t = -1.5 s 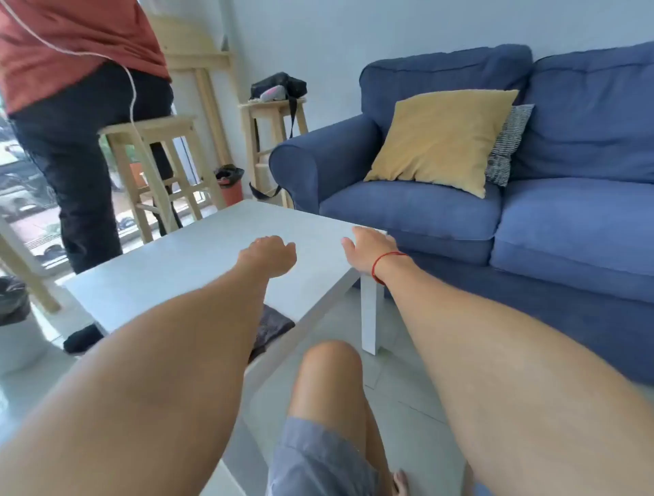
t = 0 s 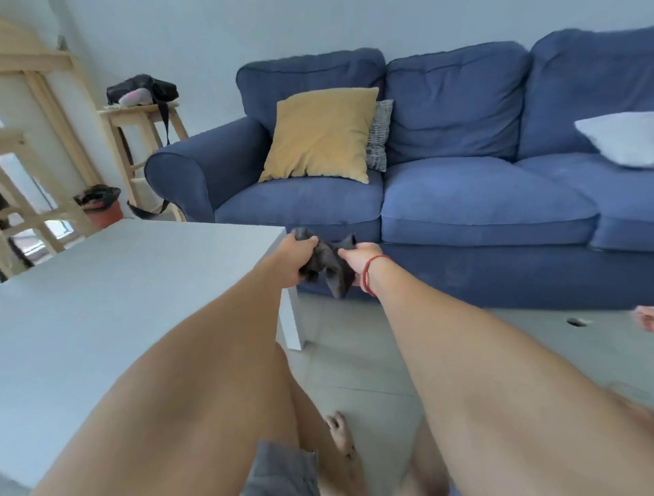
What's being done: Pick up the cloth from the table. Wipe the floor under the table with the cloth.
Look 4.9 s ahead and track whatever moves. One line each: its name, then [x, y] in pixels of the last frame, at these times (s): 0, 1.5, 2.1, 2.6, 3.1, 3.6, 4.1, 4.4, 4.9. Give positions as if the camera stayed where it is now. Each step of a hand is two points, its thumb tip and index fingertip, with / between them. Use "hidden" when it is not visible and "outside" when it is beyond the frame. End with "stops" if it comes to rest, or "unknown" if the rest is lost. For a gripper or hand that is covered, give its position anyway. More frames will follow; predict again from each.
dark gray cloth: [327, 264] [365, 335] [374, 360] [362, 327] [406, 370] [390, 325] [411, 365] [408, 345] [402, 346]
left hand: [317, 240]/[318, 240] [331, 339]/[325, 327] [331, 338]/[325, 326] [330, 338]/[325, 326] [352, 331]/[348, 319] [358, 337]/[353, 325] stops
right hand: [337, 253]/[341, 257] [349, 333]/[351, 320] [363, 360]/[361, 350] [346, 324]/[349, 317] [393, 365]/[393, 357] [375, 323]/[378, 315] [395, 357]/[399, 350] [390, 340]/[395, 330] [391, 342]/[393, 335]

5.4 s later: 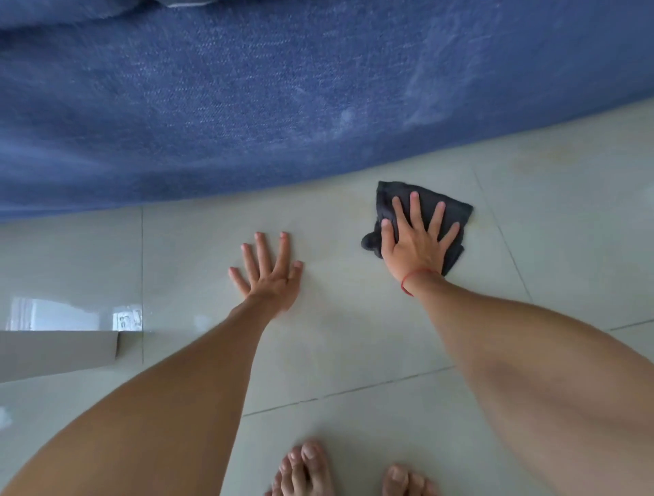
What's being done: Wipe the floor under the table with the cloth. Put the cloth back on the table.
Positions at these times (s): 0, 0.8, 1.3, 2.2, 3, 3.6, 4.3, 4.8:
dark gray cloth: [419, 225] [399, 235] [307, 235] [382, 241] [328, 232] [398, 257] [261, 280] [271, 311]
left hand: [297, 261]/[285, 233] [263, 263]/[249, 236] [256, 267]/[248, 236] [291, 262]/[276, 233] [263, 261]/[254, 232] [193, 314]/[172, 288] [242, 275]/[217, 300] [260, 324]/[233, 320]
right hand: [386, 224]/[397, 202] [366, 238]/[372, 214] [286, 248]/[284, 225] [348, 248]/[354, 224] [297, 243]/[300, 218] [362, 252]/[377, 231] [280, 269]/[320, 269] [285, 317]/[305, 307]

